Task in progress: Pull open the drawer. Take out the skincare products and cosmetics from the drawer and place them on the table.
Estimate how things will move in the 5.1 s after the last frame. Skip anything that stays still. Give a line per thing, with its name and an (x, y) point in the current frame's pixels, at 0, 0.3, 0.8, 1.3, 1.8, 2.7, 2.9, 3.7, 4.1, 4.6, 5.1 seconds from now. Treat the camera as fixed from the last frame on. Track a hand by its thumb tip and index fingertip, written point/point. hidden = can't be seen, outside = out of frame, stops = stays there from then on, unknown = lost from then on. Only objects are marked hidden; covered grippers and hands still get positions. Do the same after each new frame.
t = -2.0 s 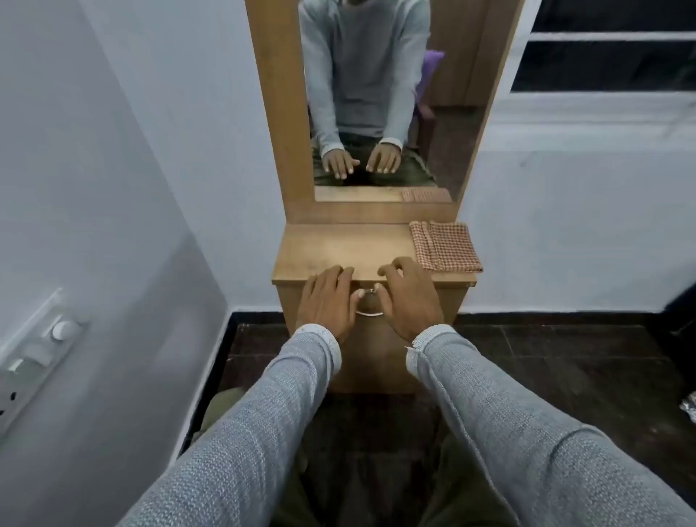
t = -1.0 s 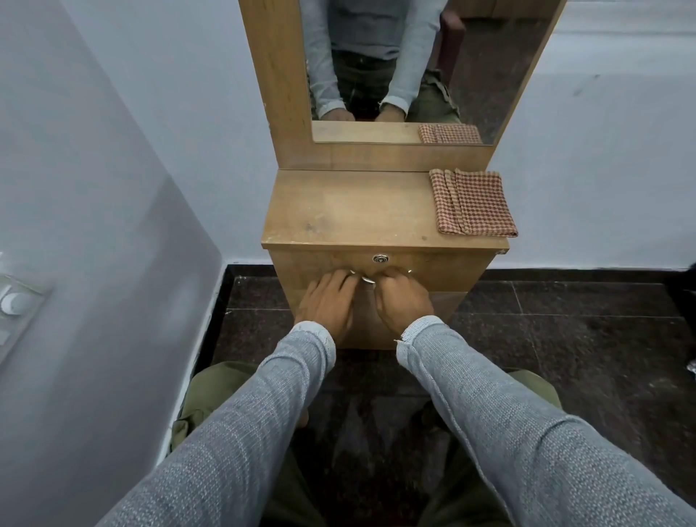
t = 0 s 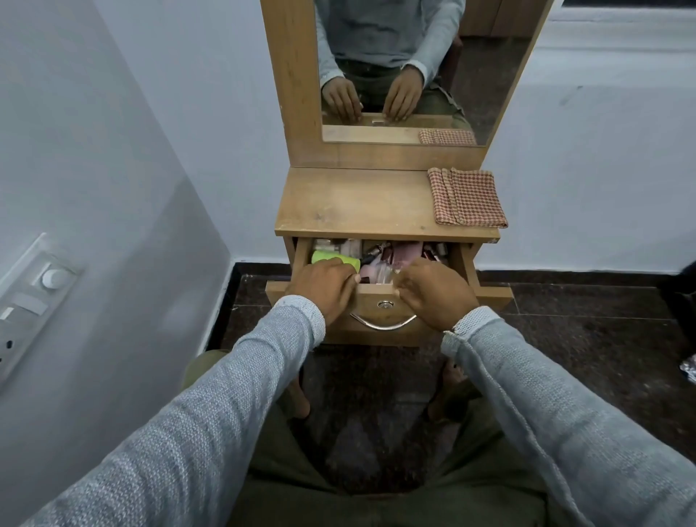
wooden drawer: (386, 285) (385, 302) (386, 332) stops
pink Vaseline lotion tube: (407, 254) (407, 254) (407, 254) (407, 254) (411, 317) (370, 219) (332, 169) (307, 126) stops
lime green bottle: (335, 261) (335, 261) (335, 261) (335, 261) (335, 261) (335, 261) (335, 261) (335, 261) (323, 314) (345, 270) (346, 189)
left hand: (354, 274)/(349, 281) (358, 297)/(348, 310) (362, 329)/(356, 345) (353, 305)/(353, 315) (350, 298)/(349, 308) (375, 266)/(364, 242) (346, 215)/(333, 195) (322, 162)/(303, 145) (307, 178)/(282, 162) (321, 274)/(338, 250) (346, 214)/(341, 196)
right hand: (398, 288)/(395, 288) (404, 320)/(400, 323) (400, 379)/(395, 373) (399, 348)/(405, 351) (403, 303)/(418, 300) (377, 218)/(379, 205) (372, 210)/(374, 202) (344, 278)/(346, 271) (326, 331)/(326, 305) (349, 288)/(347, 265) (340, 211)/(350, 187)

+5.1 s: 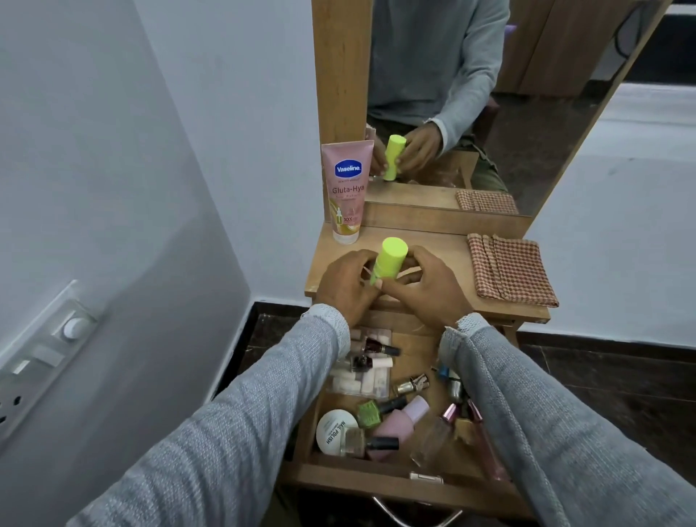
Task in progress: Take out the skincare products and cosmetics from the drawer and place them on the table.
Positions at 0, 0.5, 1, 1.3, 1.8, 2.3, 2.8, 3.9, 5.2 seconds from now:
lime green bottle: (388, 262) (379, 226) (373, 217) stops
pink bottle with white cap: (399, 426) (399, 426) (399, 426) (399, 426) (399, 426) (398, 434) (414, 397) (395, 234) (394, 217)
clear perfume bottle with rose cap: (435, 437) (435, 437) (435, 437) (435, 437) (435, 437) (435, 437) (435, 437) (432, 445) (417, 228)
left hand: (383, 282)/(378, 262) (361, 278)/(361, 259) (355, 279)/(357, 259) (361, 275)/(361, 260) (379, 336)/(391, 328) (382, 364)/(389, 360) (406, 393)/(404, 374) (398, 255)/(385, 245) (390, 251)/(384, 249)
right hand: (378, 281)/(389, 255) (369, 234)/(379, 226) (367, 239)/(384, 217) (395, 256)/(401, 245) (418, 384)/(407, 371) (423, 425)/(407, 401) (437, 387)/(420, 362) (434, 430)/(424, 419) (410, 231)/(420, 210)

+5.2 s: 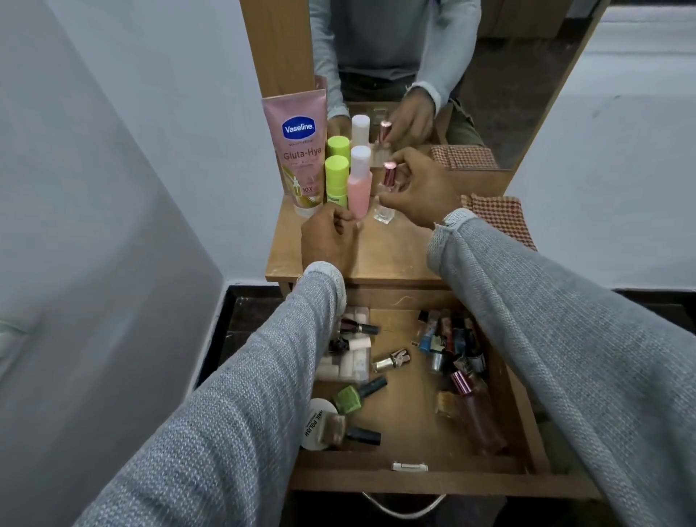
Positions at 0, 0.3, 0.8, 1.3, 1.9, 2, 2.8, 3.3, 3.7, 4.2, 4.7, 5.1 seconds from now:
pink perfume bottle with rose cap: (477, 413) (477, 413) (477, 413) (476, 412) (474, 415) (473, 412) (400, 232) (398, 197) (396, 187) stops
beige nail polish with patterned black cap: hidden hidden hidden hidden hidden hidden (470, 376) (470, 376) (470, 376) (470, 376) (466, 357) (464, 343)
left hand: (359, 222)/(352, 220) (357, 220)/(356, 215) (358, 227)/(359, 222) (384, 305)/(391, 300) (407, 374)/(407, 356) (416, 388)/(413, 362) (402, 247)/(392, 247) (364, 247)/(361, 231) (361, 251)/(359, 235) (372, 287)/(375, 265) (409, 345)/(414, 325) (443, 354)/(425, 329)
right hand: (379, 197)/(388, 172) (376, 190)/(386, 168) (415, 233)/(423, 226) (457, 381)/(455, 351) (456, 402)/(447, 358) (449, 396)/(445, 352) (392, 245)/(405, 211) (390, 203)/(402, 181) (391, 203)/(408, 167) (441, 289)/(444, 286) (459, 365)/(448, 340) (458, 370)/(451, 322)

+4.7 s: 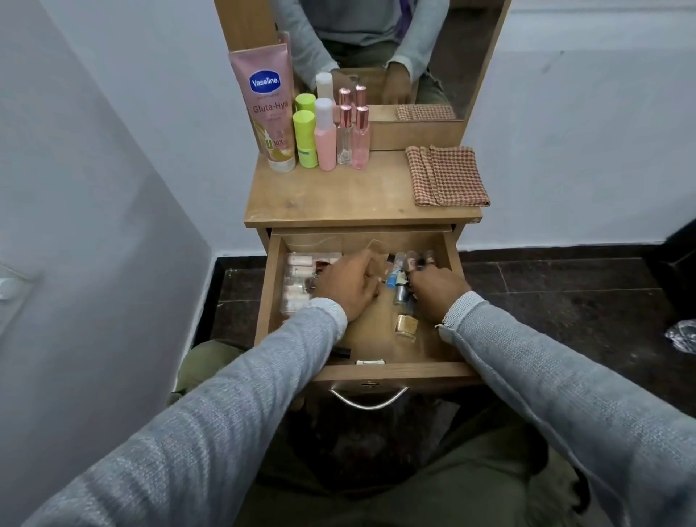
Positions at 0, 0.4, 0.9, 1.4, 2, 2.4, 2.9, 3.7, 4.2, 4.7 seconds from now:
silvery nail polish with patterned black cap: (400, 289) (404, 283) (373, 227) (355, 174) (356, 158) stops
beige nail polish with patterned black cap: (425, 286) (422, 274) (413, 229) (393, 169) (377, 158) (375, 145) stops
yellow nail polish: (407, 322) (407, 322) (407, 322) (407, 322) (407, 322) (407, 322) (407, 322) (407, 322) (404, 322) (364, 280)
left hand: (374, 276)/(378, 260) (406, 287)/(391, 267) (377, 240)/(370, 224) (361, 184)/(351, 172) (362, 171)/(349, 168) (360, 165)/(350, 166) (358, 162)/(349, 163) (344, 218)/(339, 195) (365, 268)/(369, 257) (375, 287)/(371, 283)
right hand: (420, 295)/(412, 276) (419, 299)/(413, 259) (406, 237)/(413, 212) (385, 178)/(394, 149) (370, 169)/(377, 160) (370, 160)/(376, 151) (374, 157)/(380, 148) (392, 217)/(388, 210) (408, 339)/(395, 314) (364, 299)/(346, 255)

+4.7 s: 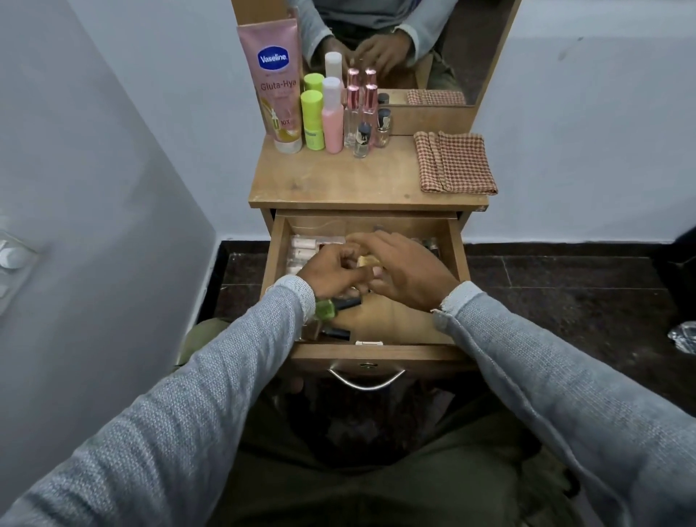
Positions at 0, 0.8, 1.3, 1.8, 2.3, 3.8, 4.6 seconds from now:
yellow nail polish: (367, 263) (311, 257) (311, 254) (322, 192) (340, 153) (349, 149) (349, 149)
green nail polish: (328, 309) (328, 309) (328, 303) (351, 231) (373, 152) stops
left hand: (377, 270)/(374, 267) (324, 270)/(319, 258) (322, 268)/(320, 255) (332, 202)/(319, 188) (349, 162)/(340, 155) (340, 190)/(321, 161) (325, 247)/(331, 235)
right hand: (366, 283)/(350, 237) (344, 308)/(341, 289) (342, 302)/(347, 293) (354, 224)/(361, 214) (370, 138)/(380, 136) (386, 172)/(387, 161) (326, 320)/(336, 320)

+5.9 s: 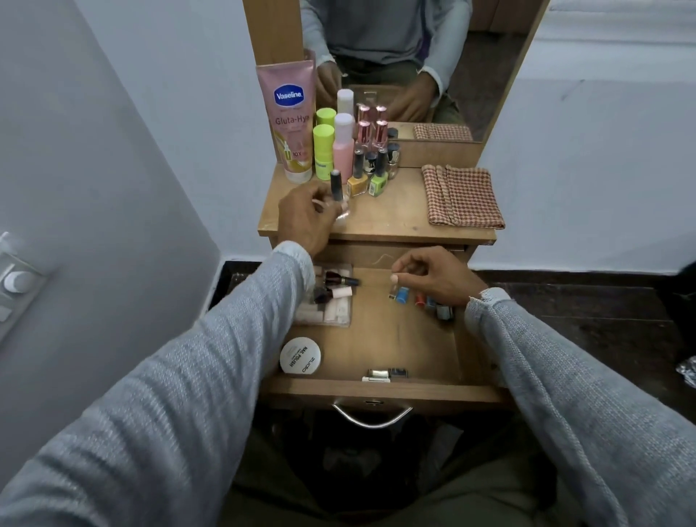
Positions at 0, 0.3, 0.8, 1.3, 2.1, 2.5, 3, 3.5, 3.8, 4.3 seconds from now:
nude nail polish with long black cap: (338, 201) (338, 182) stops
round white jar: (300, 356) (300, 356) (300, 356) (300, 356) (304, 350) (321, 278) (298, 214) (292, 203) stops
left hand: (346, 203)/(336, 200) (346, 184)/(336, 180) (345, 188)/(337, 179) (333, 206)/(323, 190) (295, 281)/(299, 255) (324, 293)/(313, 269) (313, 226)/(281, 200) (309, 214)/(277, 188) (332, 282)/(332, 277) (324, 295)/(330, 278)
right hand: (392, 277)/(393, 273) (409, 289)/(410, 288) (419, 285)/(417, 282) (400, 295)/(396, 294) (306, 367)/(299, 334) (324, 303)/(328, 265) (316, 261)/(331, 211) (408, 276)/(410, 275) (400, 290)/(401, 289) (360, 288)/(352, 284)

